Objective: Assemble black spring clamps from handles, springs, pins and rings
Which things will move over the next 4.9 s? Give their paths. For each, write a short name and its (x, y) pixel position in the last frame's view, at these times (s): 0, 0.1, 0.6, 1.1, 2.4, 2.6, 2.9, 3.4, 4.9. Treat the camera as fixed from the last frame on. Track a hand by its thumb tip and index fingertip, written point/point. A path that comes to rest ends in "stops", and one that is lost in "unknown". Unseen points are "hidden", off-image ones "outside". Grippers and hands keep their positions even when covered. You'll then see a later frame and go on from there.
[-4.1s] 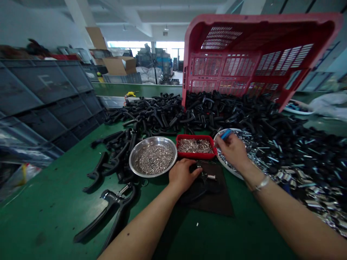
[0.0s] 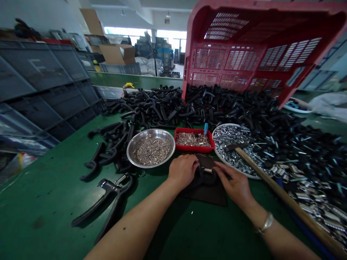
black spring clamp: (202, 177) (202, 177) (202, 178) (200, 182) (200, 182) (200, 182) (200, 182) (195, 178) (190, 179)
left hand: (198, 164)/(196, 163) (198, 164)/(195, 163) (200, 163)/(198, 163) (209, 162)/(202, 167) (202, 156)/(201, 161) (201, 153)/(198, 158) (190, 146)/(191, 151) (168, 146)/(169, 146) (193, 163)/(191, 161)
right hand: (217, 171)/(214, 163) (218, 170)/(214, 162) (223, 176)/(208, 168) (207, 167)/(206, 165) unknown

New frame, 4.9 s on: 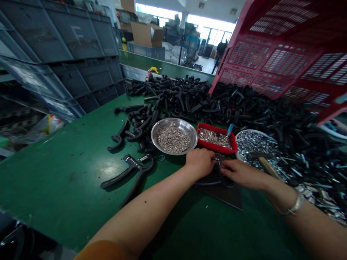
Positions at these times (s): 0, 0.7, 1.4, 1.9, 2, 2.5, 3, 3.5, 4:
black spring clamp: (213, 176) (217, 178) (224, 177) (226, 177) (226, 177) (226, 178) (225, 177) (225, 176) (230, 177)
wooden-handled hammer: (275, 175) (275, 175) (275, 175) (275, 175) (275, 175) (275, 175) (275, 175) (275, 175) (304, 204)
left hand: (216, 161)/(212, 159) (219, 161)/(222, 158) (222, 167)/(223, 167) (222, 169)/(220, 168) (221, 169)/(219, 169) (221, 169)/(221, 168) (224, 167)/(224, 167) (222, 167)/(225, 167) (227, 180)/(228, 173)
right hand: (220, 169)/(225, 176) (226, 171)/(230, 174) (235, 190)/(231, 189) (234, 192)/(230, 189) (235, 193)/(231, 190) (295, 199)/(288, 191) (294, 221)/(286, 212) (296, 226)/(286, 213) (312, 229)/(307, 217)

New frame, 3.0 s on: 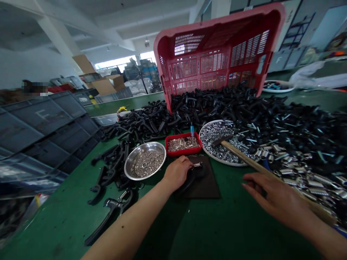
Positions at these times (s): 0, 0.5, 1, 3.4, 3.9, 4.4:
black spring clamp: (194, 174) (193, 173) (194, 173) (186, 174) (124, 221) (112, 209)
left hand: (190, 166)/(193, 166) (189, 167)/(193, 165) (193, 177)/(195, 170) (185, 183)/(183, 164) (130, 229)/(126, 204) unknown
right hand: (247, 185)/(244, 179) (249, 188)/(243, 181) (272, 182)/(269, 173) unknown

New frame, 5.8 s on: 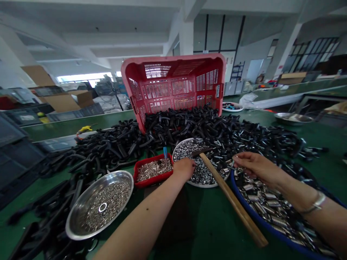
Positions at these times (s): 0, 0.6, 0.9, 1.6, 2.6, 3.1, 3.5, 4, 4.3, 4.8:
silver coil spring: (234, 162) (223, 174) (219, 174) (185, 193) (186, 188) (199, 184) (199, 186) (186, 184) (172, 188) (174, 189)
black plastic clamp handle: hidden hidden hidden hidden hidden hidden (155, 149) (173, 209) (174, 215) (171, 220)
left hand: (194, 167)/(195, 165) (189, 167)/(190, 165) (189, 162)/(190, 157) (180, 187)/(179, 188) (182, 190)/(183, 193) (150, 146)/(149, 139) (155, 149)/(154, 146) (170, 183)/(179, 194) (170, 190)/(179, 200) (171, 188)/(180, 209)
right hand: (234, 156)/(233, 158) (222, 178)/(216, 169) (217, 177)/(215, 167) (186, 195)/(184, 188) (184, 186)/(187, 180) (198, 189)/(197, 179) (196, 192)/(195, 182) (187, 184)/(187, 178) (173, 185)/(174, 179) (169, 188)/(170, 185)

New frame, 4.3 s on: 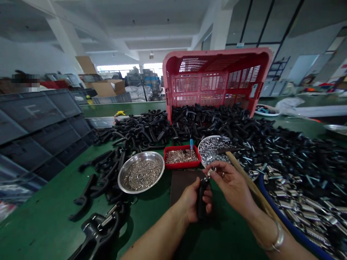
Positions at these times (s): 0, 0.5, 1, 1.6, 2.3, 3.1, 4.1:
silver coil spring: (209, 173) (207, 176) (190, 169) (192, 169) stops
black plastic clamp handle: (202, 198) (201, 201) (193, 186) (195, 187) (194, 190) (193, 189) (188, 184)
screw with black knob: hidden hidden hidden hidden (203, 174) (202, 179) (189, 184)
left hand: (198, 177)/(209, 187) (200, 175)/(210, 193) (189, 171)/(195, 174) (189, 170)/(199, 176) (196, 171)/(200, 174) (192, 170)/(198, 175) (185, 180)/(191, 187)
right hand: (212, 171)/(210, 167) (204, 173)/(203, 171) (221, 159)/(218, 160) (197, 173)/(194, 173) (207, 172)/(207, 167) (205, 172)/(203, 173) (201, 199)/(188, 192)

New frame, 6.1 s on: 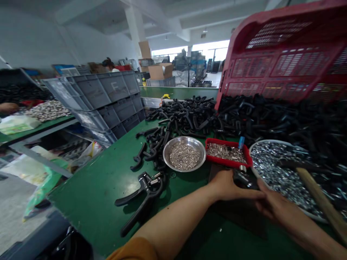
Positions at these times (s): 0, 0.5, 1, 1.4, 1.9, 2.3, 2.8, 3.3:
wooden-handled hammer: (323, 202) (323, 202) (323, 202) (323, 202) (323, 202) outside outside (328, 241)
silver coil spring: (243, 169) (254, 197) stops
black plastic clamp handle: (244, 181) (233, 189) (229, 188) (229, 188) (229, 188) (234, 195) (232, 189) (231, 189)
left hand: (262, 199)/(248, 184) (245, 210)/(233, 178) (233, 155)/(231, 152) (229, 151)/(227, 151) (242, 182)/(245, 182) (250, 185)/(259, 185) (243, 211)/(237, 182) (242, 209)/(234, 182)

